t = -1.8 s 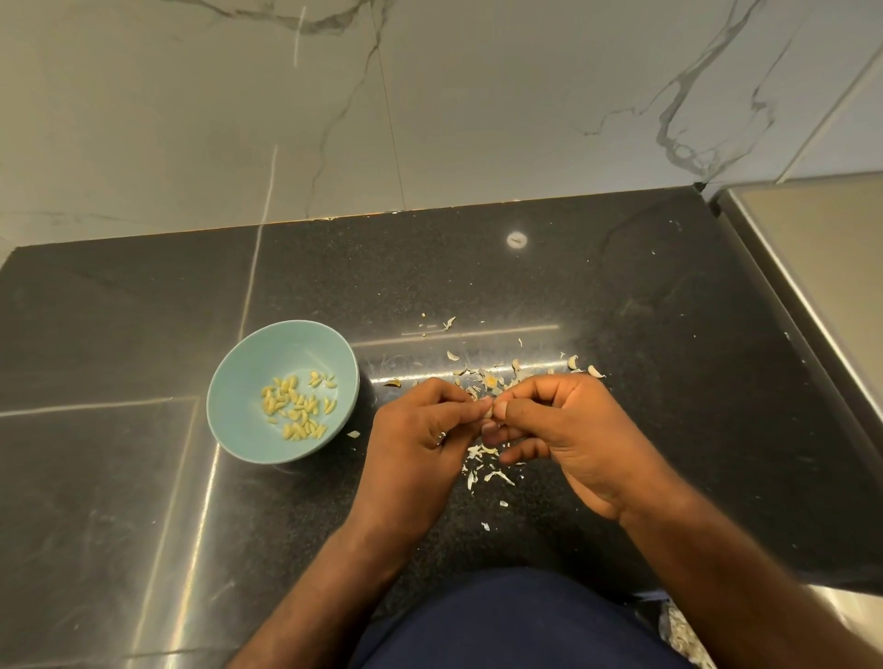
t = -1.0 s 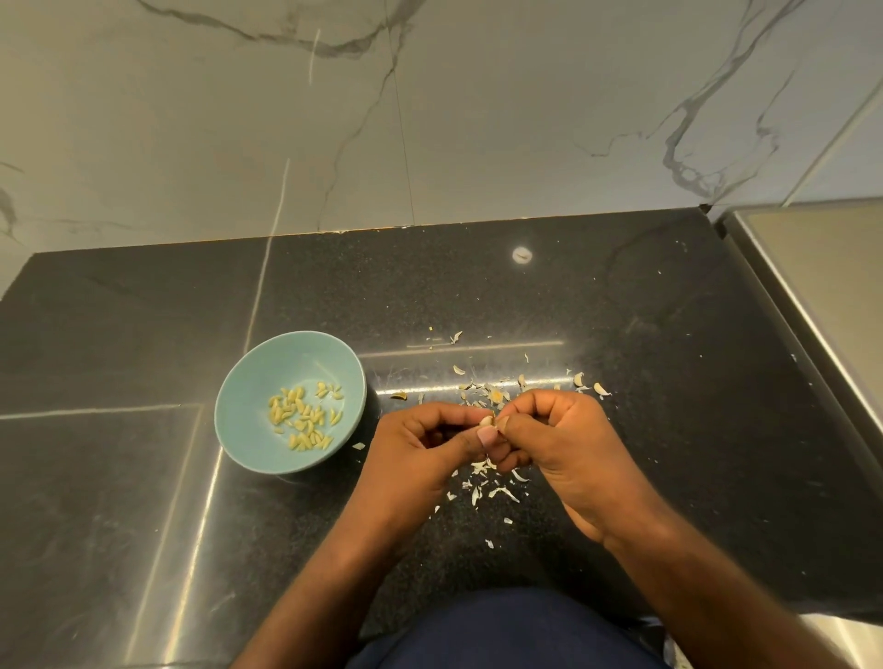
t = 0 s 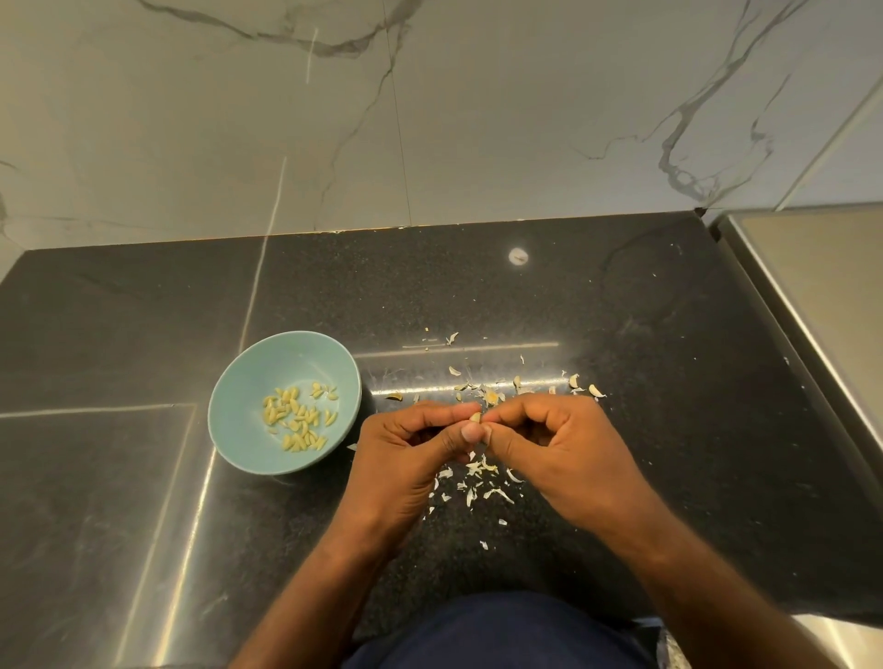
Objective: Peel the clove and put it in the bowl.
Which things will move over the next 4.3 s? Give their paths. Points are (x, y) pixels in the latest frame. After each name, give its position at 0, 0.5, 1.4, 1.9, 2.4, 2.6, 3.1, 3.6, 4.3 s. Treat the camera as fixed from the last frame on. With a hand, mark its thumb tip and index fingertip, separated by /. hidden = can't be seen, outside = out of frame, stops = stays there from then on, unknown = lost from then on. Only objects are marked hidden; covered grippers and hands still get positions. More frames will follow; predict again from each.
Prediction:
left hand: (476, 432)/(477, 407) (478, 430)/(484, 407) (469, 424)/(476, 412) (470, 420)/(478, 418) (468, 416)/(480, 418) (469, 419)/(479, 422) (473, 420)/(477, 424) (471, 423)/(480, 427) (466, 422)/(472, 433)

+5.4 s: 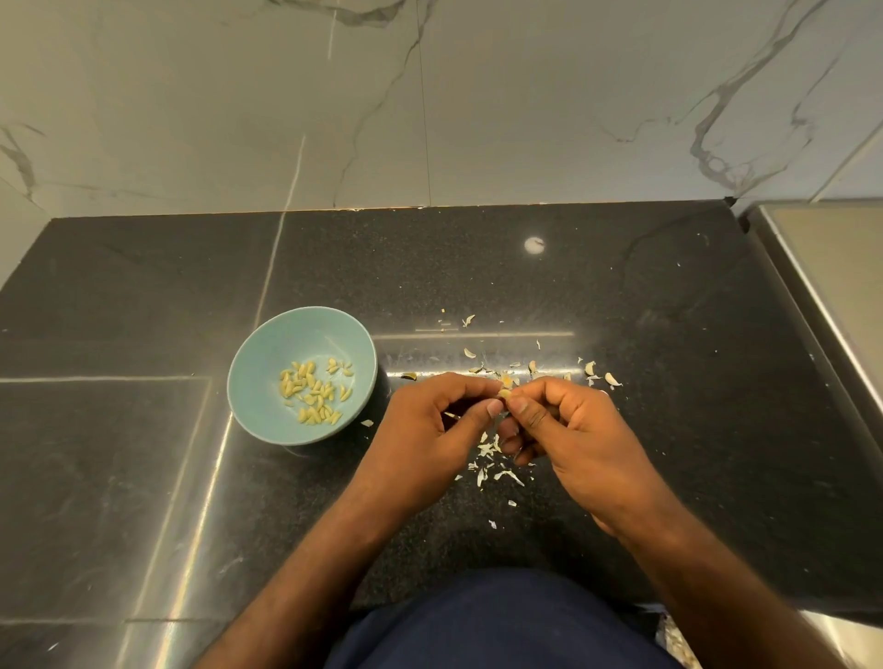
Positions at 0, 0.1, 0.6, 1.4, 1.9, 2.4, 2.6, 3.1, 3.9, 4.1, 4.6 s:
small pale garlic clove: (504, 395) (502, 399) (496, 401) (483, 409) (487, 402) (522, 379) (513, 380) (495, 414) (496, 401) stops
left hand: (491, 403)/(501, 381) (490, 400)/(498, 389) (489, 407)/(496, 410) (484, 416)/(492, 424) (478, 401)/(486, 410) (451, 405)/(475, 393) (471, 390)/(481, 372) (494, 416)/(498, 409) (491, 383)/(494, 428) (484, 376)/(499, 415) (484, 392)/(499, 393)
right hand: (512, 402)/(497, 410) (508, 405)/(495, 409) (505, 414)/(495, 392) (497, 421)/(480, 405) (497, 408)/(483, 389) (530, 388)/(512, 368) (525, 386)/(510, 379) (497, 417)/(496, 438) (499, 396)/(501, 429) (499, 392)/(493, 400) (496, 408)/(497, 400)

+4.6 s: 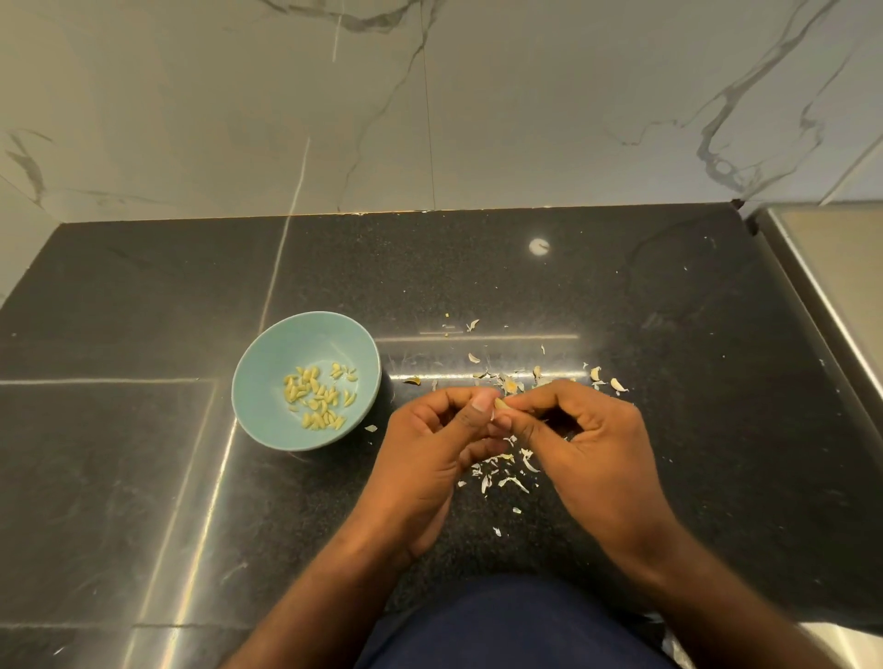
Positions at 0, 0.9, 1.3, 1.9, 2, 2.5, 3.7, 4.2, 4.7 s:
small pale garlic clove: (499, 404) (505, 410) (508, 409) (486, 404) (482, 400) (494, 401) (504, 397) (470, 391) (499, 403)
left hand: (488, 401)/(503, 401) (495, 418)/(506, 393) (505, 419)/(510, 394) (486, 409)/(502, 394) (480, 405)/(496, 390) (482, 404)/(496, 391) (505, 405)/(512, 386) (466, 388)/(482, 393) (497, 415)/(498, 397)
right hand: (500, 417)/(501, 408) (509, 413)/(502, 414) (506, 413)/(506, 416) (531, 416)/(524, 430) (537, 399)/(539, 429) (501, 405)/(496, 402) (503, 402)/(503, 404) (506, 405)/(507, 425) (507, 411)/(493, 398)

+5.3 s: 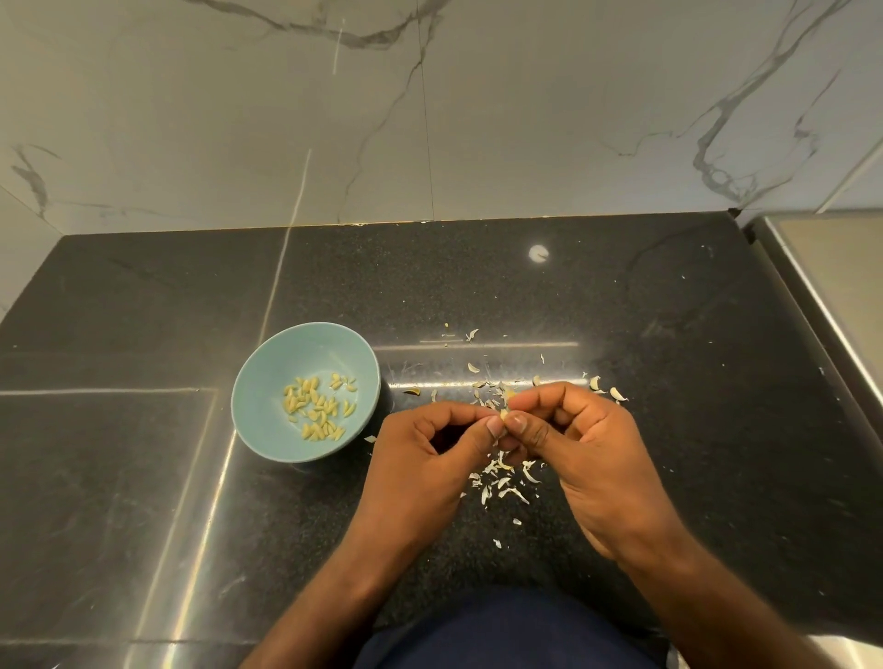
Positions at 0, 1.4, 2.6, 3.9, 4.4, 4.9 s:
left hand: (498, 420)/(507, 414) (498, 428)/(507, 421) (488, 429)/(497, 425) (506, 435)/(517, 423) (489, 417)/(500, 418) (488, 421)/(503, 437)
right hand: (512, 423)/(504, 404) (508, 436)/(504, 413) (497, 440)/(490, 420) (507, 421)/(500, 418) (529, 410)/(518, 421) (506, 425)/(493, 406)

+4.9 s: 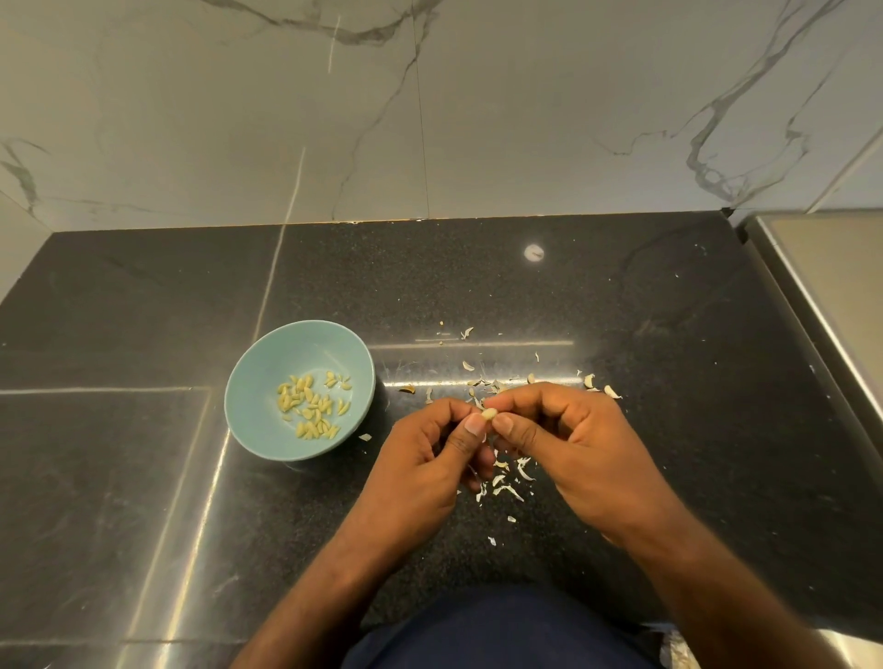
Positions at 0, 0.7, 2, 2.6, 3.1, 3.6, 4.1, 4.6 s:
small pale garlic clove: (488, 414) (356, 396) hidden hidden hidden hidden hidden hidden
small garlic clove with papery skin: hidden (602, 410) (602, 410) (593, 424) (513, 463) (476, 419) (480, 431) (495, 428)
left hand: (482, 419)/(497, 435) (413, 449)/(428, 445) (478, 483)/(497, 439) (488, 466)/(493, 437) (509, 454)/(520, 473) (465, 418)/(475, 410) (474, 429)/(484, 436) (476, 433)/(484, 458)
right hand: (500, 423)/(487, 404) (367, 398)/(363, 399) (618, 414)/(615, 410) (593, 426)/(593, 421) (514, 476)/(510, 462) (512, 423)/(491, 398) (484, 442)/(472, 427) (535, 447)/(533, 454)

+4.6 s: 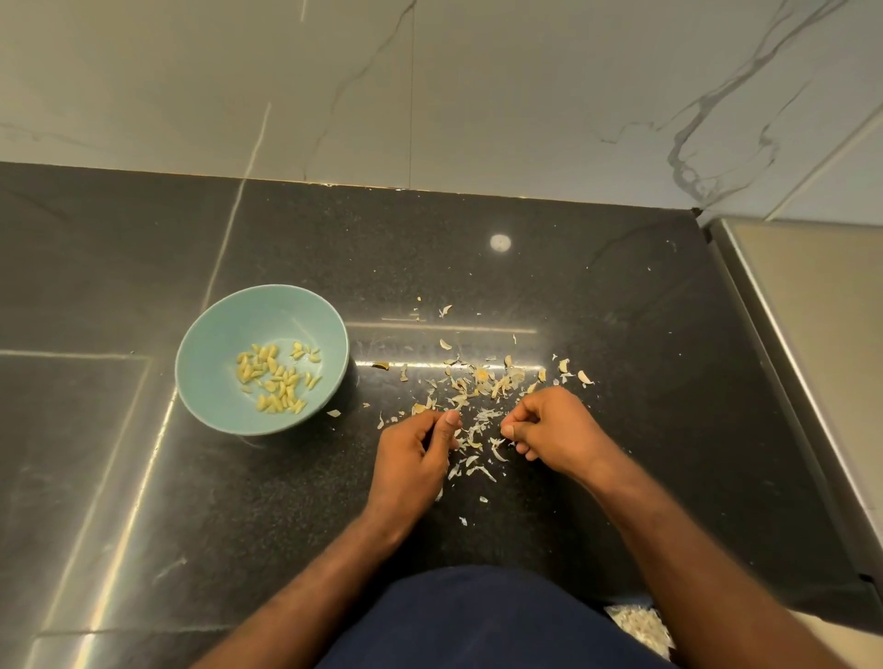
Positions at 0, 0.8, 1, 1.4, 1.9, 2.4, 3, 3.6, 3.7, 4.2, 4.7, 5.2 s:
small garlic clove with papery skin: (476, 406) (495, 403) (485, 388) (469, 386) (456, 397) (451, 391) (477, 382) (469, 385) (465, 387) (478, 398) (469, 392) (460, 387)
left hand: (455, 411)/(461, 437) (454, 417)/(464, 405) (467, 396)/(478, 392) (464, 393)/(471, 392) (460, 400)/(461, 411) (449, 390)/(452, 403) (450, 386)/(454, 395) (465, 397)/(471, 376) (461, 400)/(467, 373) (466, 405)/(476, 381) (460, 402)/(470, 377) (452, 397)/(456, 368)
right hand: (509, 428)/(507, 434) (503, 406)/(498, 406) (494, 390)/(480, 385) (480, 390)/(464, 384) (466, 398)/(452, 397) (459, 397)/(441, 387) (487, 386)/(471, 371) (478, 390)/(466, 386) (473, 392)/(464, 389) (479, 400)/(474, 407) (471, 392)/(469, 402) (474, 392)/(485, 412)

